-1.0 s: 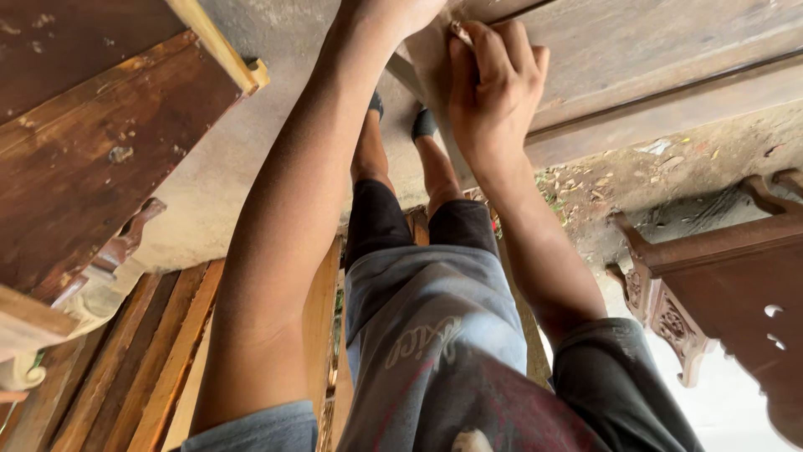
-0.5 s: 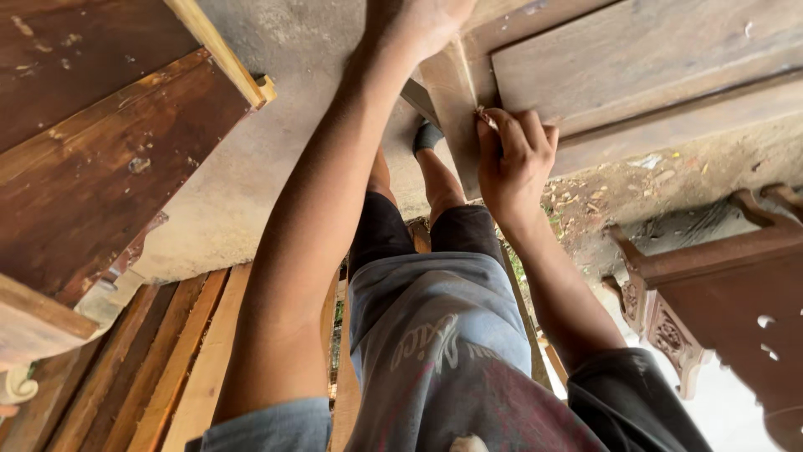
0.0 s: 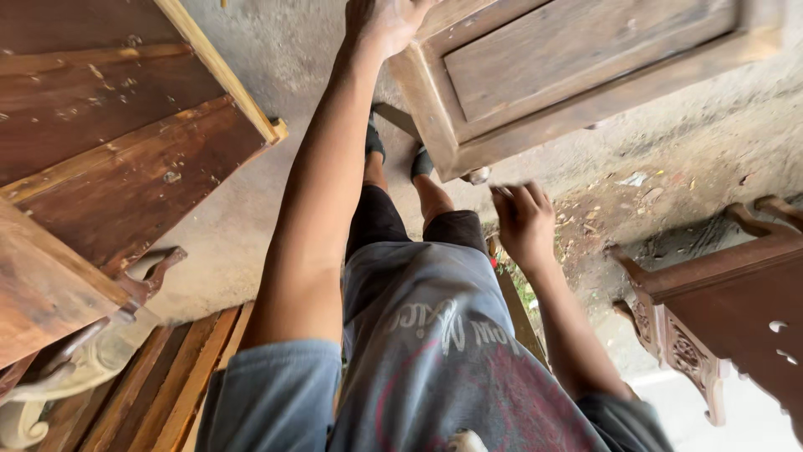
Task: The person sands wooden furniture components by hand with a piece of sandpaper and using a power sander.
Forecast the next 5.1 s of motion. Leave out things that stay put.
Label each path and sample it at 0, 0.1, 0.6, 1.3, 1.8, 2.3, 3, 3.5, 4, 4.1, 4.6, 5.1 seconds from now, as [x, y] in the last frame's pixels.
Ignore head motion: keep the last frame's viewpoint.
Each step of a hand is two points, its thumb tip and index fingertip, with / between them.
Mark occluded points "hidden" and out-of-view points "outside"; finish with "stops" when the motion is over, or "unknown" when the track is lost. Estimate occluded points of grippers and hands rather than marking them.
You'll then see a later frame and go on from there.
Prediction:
folded piece of sandpaper: [499, 190] [536, 224] [549, 283] [710, 238] outside outside outside outside [476, 95] [452, 102] [450, 104] [454, 123]
left hand: outside outside [436, 62]/[408, 21] [686, 249]/[675, 233] outside outside outside outside [487, 126]/[491, 173] [477, 124]/[485, 168] [474, 131]/[483, 167] [475, 127]/[482, 160]
right hand: [497, 195]/[498, 191] [530, 226]/[534, 224] [547, 284]/[555, 278] [698, 245]/[692, 241] outside outside outside outside [480, 88]/[474, 93] [453, 102]/[448, 105] [446, 111]/[445, 123] [446, 113]/[452, 124]

